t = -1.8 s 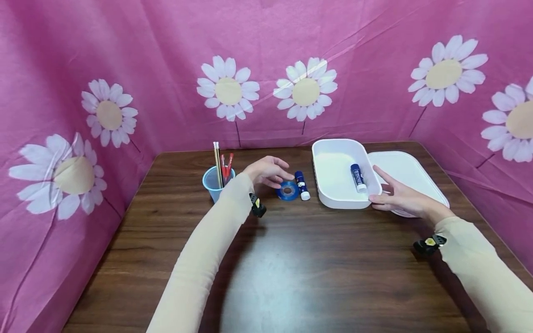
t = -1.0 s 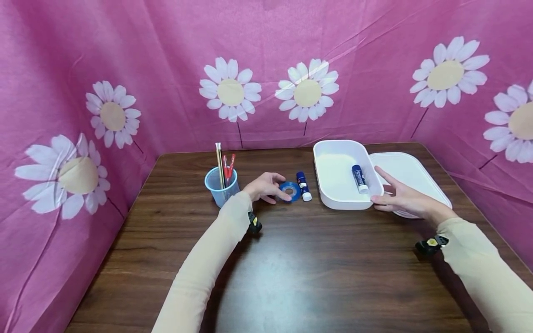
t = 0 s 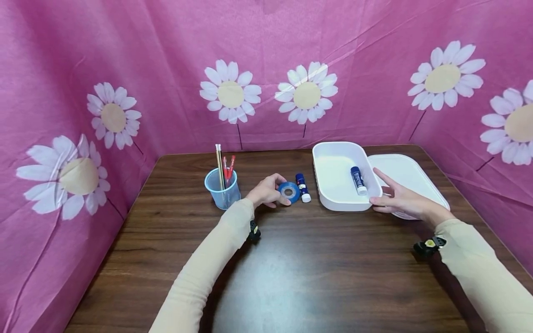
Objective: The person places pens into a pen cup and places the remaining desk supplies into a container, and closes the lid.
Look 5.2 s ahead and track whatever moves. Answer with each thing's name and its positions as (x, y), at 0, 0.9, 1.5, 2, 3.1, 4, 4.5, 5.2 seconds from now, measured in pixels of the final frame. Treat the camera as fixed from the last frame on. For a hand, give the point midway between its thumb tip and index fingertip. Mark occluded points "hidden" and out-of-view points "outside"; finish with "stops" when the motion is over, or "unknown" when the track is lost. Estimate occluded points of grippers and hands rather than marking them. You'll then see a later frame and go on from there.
blue tape roll: (289, 192) (290, 192) (300, 183) (311, 179) (344, 173) (344, 176) (342, 180) (342, 180)
left hand: (294, 194) (294, 179) (303, 173) (313, 168) (351, 164) (348, 166) (347, 161) (351, 151)

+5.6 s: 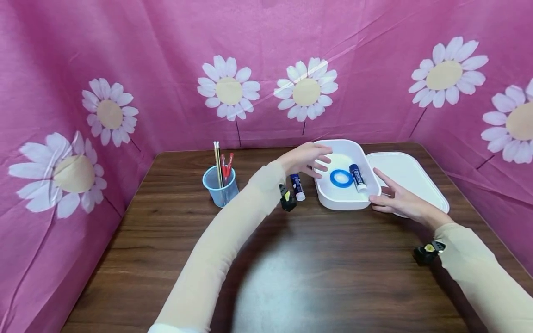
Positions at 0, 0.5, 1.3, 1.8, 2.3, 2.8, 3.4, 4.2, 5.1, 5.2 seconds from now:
blue and white glue stick: (297, 187) (297, 187) (297, 185) (296, 185) (295, 184) (301, 180) (320, 169) (331, 175) (337, 188) (338, 188)
left hand: (339, 150) (310, 161) (305, 181) (305, 182) (304, 182) (305, 173) (326, 154) (339, 162) (348, 176) (350, 178)

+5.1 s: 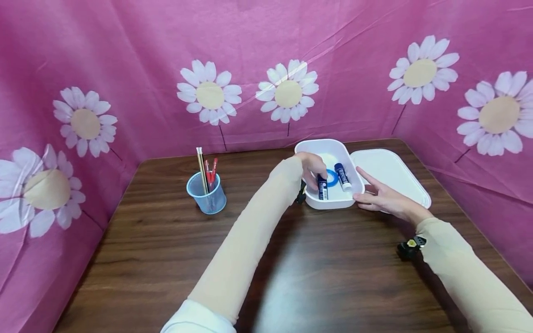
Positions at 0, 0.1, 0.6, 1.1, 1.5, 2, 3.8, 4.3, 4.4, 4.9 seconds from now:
blue and white glue stick: (322, 188) (323, 188) (338, 188) stops
left hand: (332, 176) (334, 177) (339, 175) (341, 160) (319, 158) (310, 179) stops
right hand: (365, 182) (364, 182) (364, 182) (365, 182) (365, 182) (364, 183) (438, 191) unknown

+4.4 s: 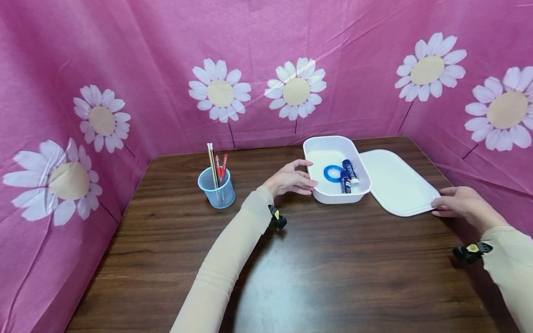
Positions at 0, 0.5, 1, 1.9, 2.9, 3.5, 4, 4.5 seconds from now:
white container lid: (394, 175) (392, 174) (391, 169) (401, 161) (378, 136) (347, 134) (332, 142) (338, 137)
left hand: (320, 173) (320, 173) (320, 174) (321, 173) (330, 147) (330, 130) (339, 129) (331, 136)

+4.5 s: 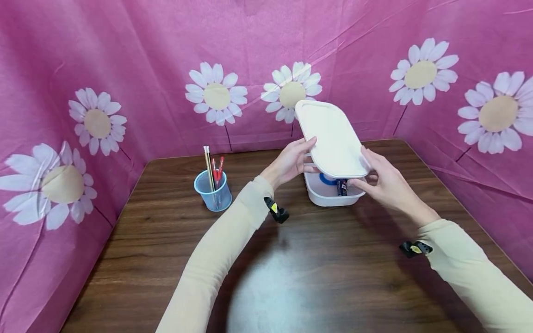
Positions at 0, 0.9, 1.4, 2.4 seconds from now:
white container lid: (333, 140) (333, 161) (333, 167) (332, 167)
left hand: (327, 138) (321, 171) (318, 177) (317, 177)
right hand: (363, 165) (368, 180) (367, 183) (366, 185)

